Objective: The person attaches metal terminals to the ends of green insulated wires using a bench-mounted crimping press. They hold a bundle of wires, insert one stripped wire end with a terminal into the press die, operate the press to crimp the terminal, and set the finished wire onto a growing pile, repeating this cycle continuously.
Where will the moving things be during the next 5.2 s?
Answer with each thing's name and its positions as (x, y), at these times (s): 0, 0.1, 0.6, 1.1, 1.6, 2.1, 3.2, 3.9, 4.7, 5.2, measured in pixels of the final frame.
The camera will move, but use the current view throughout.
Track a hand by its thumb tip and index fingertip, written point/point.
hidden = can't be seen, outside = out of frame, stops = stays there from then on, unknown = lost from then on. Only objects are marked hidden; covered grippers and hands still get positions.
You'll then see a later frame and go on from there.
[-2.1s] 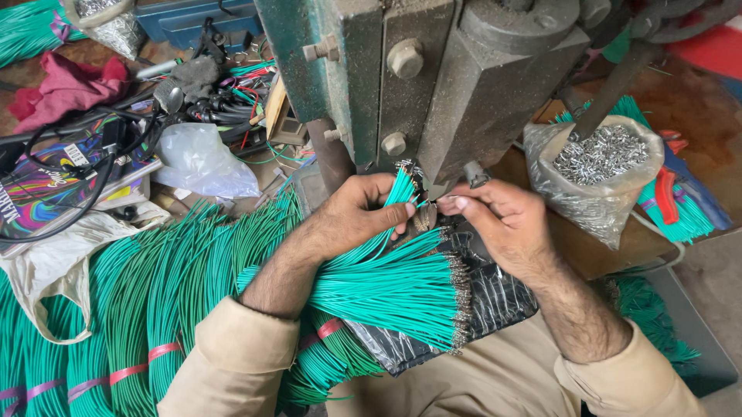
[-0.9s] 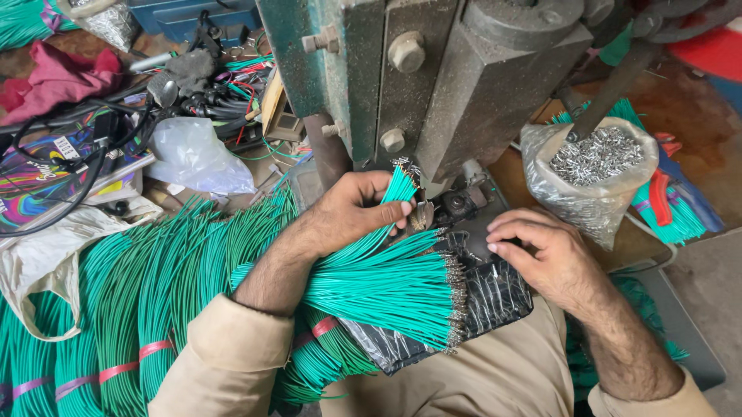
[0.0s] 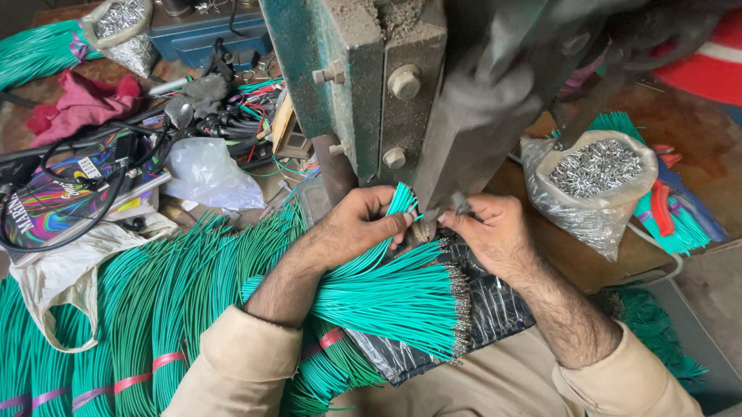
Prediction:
handful of metal terminals: hidden hidden hidden hidden hidden hidden hidden hidden (618, 162) (498, 278)
small metal terminal: hidden hidden (472, 264) (436, 213) (431, 214) hidden hidden hidden hidden hidden
left hand: (410, 221)/(412, 225) (412, 223)/(414, 222) (411, 218)/(411, 221) (410, 223)/(412, 222) (410, 223)/(413, 221) (411, 227)/(416, 223) (410, 220)/(411, 225) (413, 238)/(413, 226) (413, 229)/(415, 224) (412, 224)/(415, 225)
right hand: (444, 218)/(440, 214) (442, 219)/(439, 213) (482, 271)/(476, 261) (449, 217)/(444, 212) (443, 219)/(440, 214) (497, 286)/(501, 274) (443, 216)/(445, 217) (539, 188)/(538, 179) (603, 147)/(596, 140) (506, 285)/(494, 277)

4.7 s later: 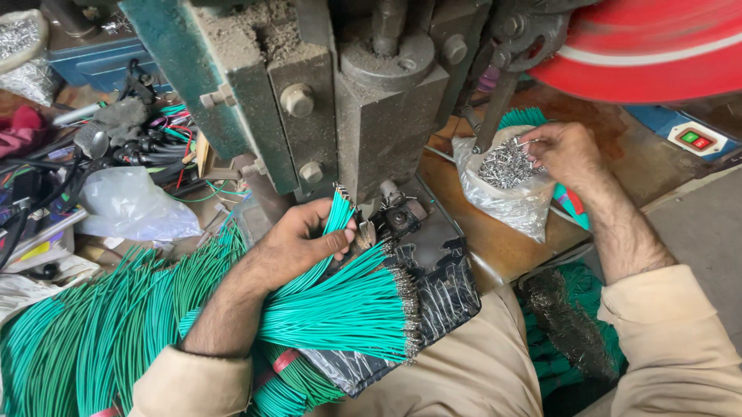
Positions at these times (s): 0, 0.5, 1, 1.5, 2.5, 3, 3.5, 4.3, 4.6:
handful of metal terminals: (530, 154) (439, 274) (430, 270) stops
small metal terminal: hidden hidden hidden hidden (428, 249) (373, 219) (372, 225) hidden hidden
left hand: (353, 238)/(355, 233) (350, 233)/(355, 233) (353, 246)/(352, 250) (354, 240)/(355, 240) (353, 238)/(355, 235) stops
right hand: (517, 141)/(511, 136) (448, 279)/(437, 273) (454, 247)/(439, 239) (437, 255)/(435, 246) (437, 250)/(430, 243) (386, 220)/(380, 214) (384, 221)/(382, 220) (432, 249)/(432, 242) (440, 232)/(436, 223)

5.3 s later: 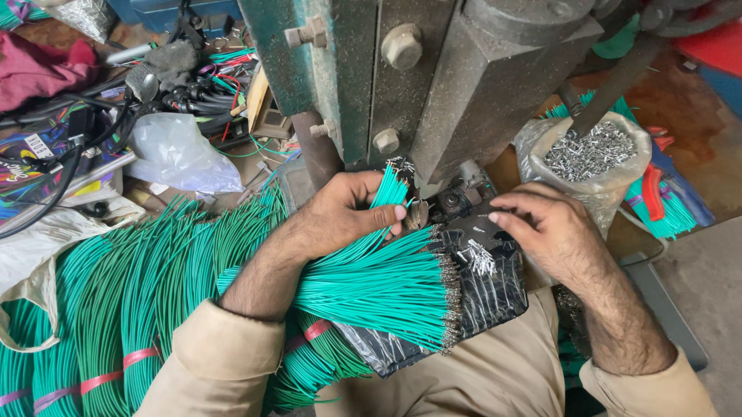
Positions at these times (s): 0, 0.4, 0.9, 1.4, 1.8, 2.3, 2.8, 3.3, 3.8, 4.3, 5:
small metal terminal: hidden (481, 203) (423, 198) (421, 200) hidden hidden hidden hidden hidden hidden hidden
small metal terminal: hidden hidden hidden hidden hidden hidden hidden hidden (477, 206) (423, 199) (421, 200)
right hand: (497, 219)/(497, 206) (492, 209)/(481, 198) (436, 202)/(430, 196) (434, 205)/(431, 200) (486, 230)/(480, 220) (443, 203)/(437, 194) (435, 204)/(433, 201) (483, 242)/(473, 231) (490, 209)/(480, 200) (436, 200)/(432, 201) (434, 199)/(428, 196)

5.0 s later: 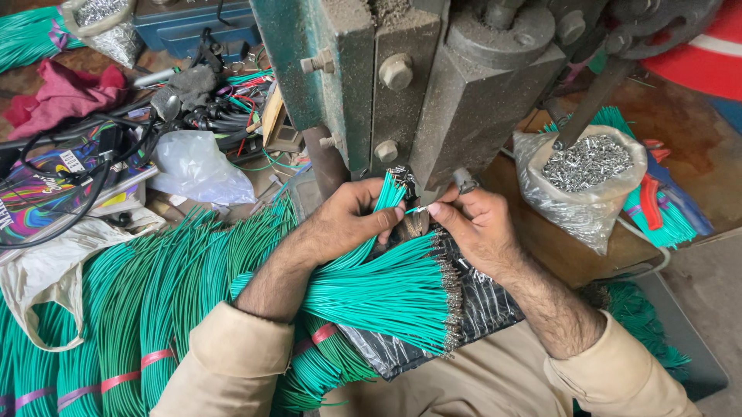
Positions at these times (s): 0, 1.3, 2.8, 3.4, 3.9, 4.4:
small metal terminal: hidden (463, 257) (427, 217) hidden hidden hidden
right hand: (435, 208)/(430, 205) (471, 259)/(466, 248) (447, 224)/(441, 216) (474, 221)/(471, 216) (440, 210)/(435, 205) (433, 210)/(430, 207)

